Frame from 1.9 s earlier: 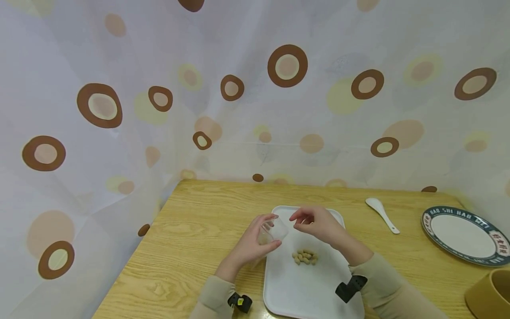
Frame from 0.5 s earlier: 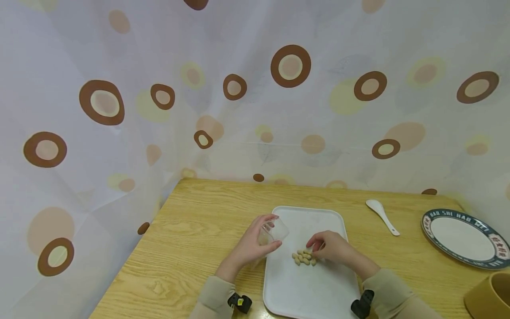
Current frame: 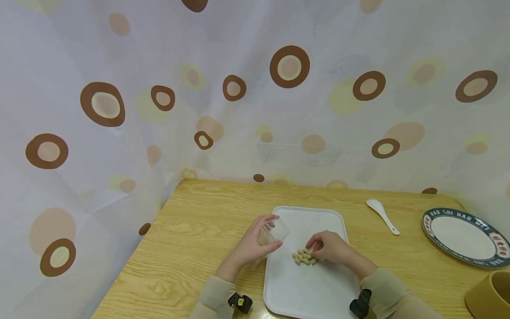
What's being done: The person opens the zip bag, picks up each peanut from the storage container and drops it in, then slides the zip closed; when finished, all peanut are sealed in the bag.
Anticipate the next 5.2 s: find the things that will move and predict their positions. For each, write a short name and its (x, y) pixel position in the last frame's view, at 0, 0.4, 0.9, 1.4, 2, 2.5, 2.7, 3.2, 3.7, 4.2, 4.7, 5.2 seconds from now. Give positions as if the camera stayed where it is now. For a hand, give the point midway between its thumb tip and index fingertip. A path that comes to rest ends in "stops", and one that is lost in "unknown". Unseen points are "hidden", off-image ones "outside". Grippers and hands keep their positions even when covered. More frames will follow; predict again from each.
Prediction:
peanut in shell: (314, 259) (314, 259) (315, 258) (316, 256) (303, 230) (284, 222) (280, 226) hidden hidden hidden hidden hidden
right hand: (313, 249) (314, 249) (315, 250) (317, 247) (307, 222) (291, 215) (290, 215) (301, 221) (309, 238) (312, 244) stops

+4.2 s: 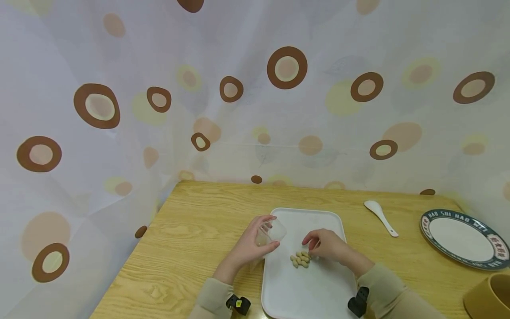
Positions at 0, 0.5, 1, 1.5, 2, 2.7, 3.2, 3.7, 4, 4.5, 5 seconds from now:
pair of peanuts in shell: (305, 256) (305, 255) (305, 250) (298, 226) (286, 223) hidden hidden hidden hidden hidden hidden
right hand: (310, 247) (309, 250) (310, 246) (302, 224) (290, 220) (295, 224) (304, 237) (307, 248) stops

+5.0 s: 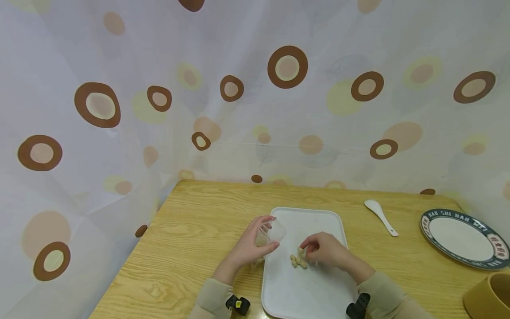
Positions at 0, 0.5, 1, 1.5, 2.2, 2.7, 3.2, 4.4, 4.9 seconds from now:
pair of peanuts in shell: (302, 253) (295, 234) (285, 222) hidden hidden hidden hidden hidden hidden
pair of peanuts in shell: (301, 263) (301, 263) (301, 263) (301, 263) (301, 263) (301, 263) (301, 262) (298, 233) (287, 222)
right hand: (307, 251) (299, 233) (290, 220) (292, 220) (303, 239) (304, 249) (303, 256) (302, 230) (291, 219)

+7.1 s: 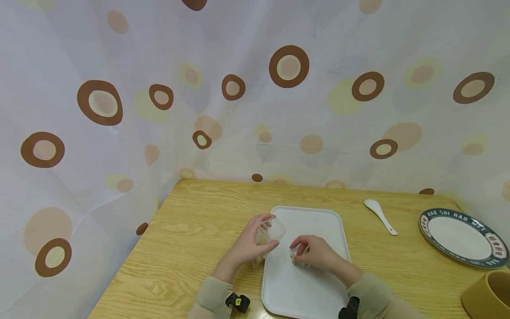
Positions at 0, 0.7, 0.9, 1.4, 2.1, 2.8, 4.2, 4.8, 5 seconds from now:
clear zip bag: (269, 234) (269, 234) (269, 234) (270, 234) (273, 233) (274, 232) (280, 229) (295, 235) (295, 235)
pair of peanuts in shell: (293, 258) (293, 257) (295, 251) (298, 226) (286, 221) hidden hidden hidden hidden
left hand: (282, 225) (282, 226) (282, 226) (284, 226) (287, 226) (286, 224) (289, 216) stops
right hand: (297, 251) (297, 254) (300, 248) (300, 224) (290, 220) (295, 220) (289, 223) (308, 213) (310, 212)

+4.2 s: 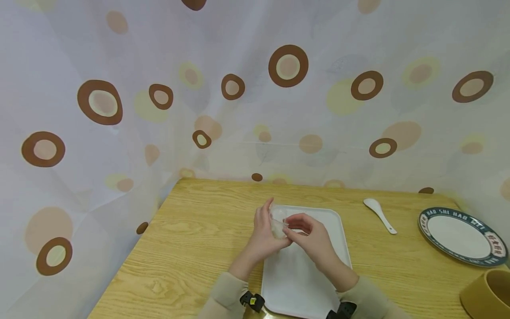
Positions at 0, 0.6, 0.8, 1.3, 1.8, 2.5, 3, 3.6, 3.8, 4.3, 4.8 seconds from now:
clear zip bag: (280, 228) (294, 234) (294, 234) (292, 234) (296, 235) (299, 241) (297, 239) (290, 235) (286, 235) (266, 228) (244, 230)
left hand: (288, 215) (285, 211) (286, 215) (288, 216) (296, 219) (303, 221) (296, 219) (284, 211) (284, 211) (270, 225) (248, 223)
right hand: (288, 222) (307, 212) (309, 212) (307, 215) (307, 217) (303, 221) (309, 222) (304, 215) (302, 212) (286, 208) (261, 231)

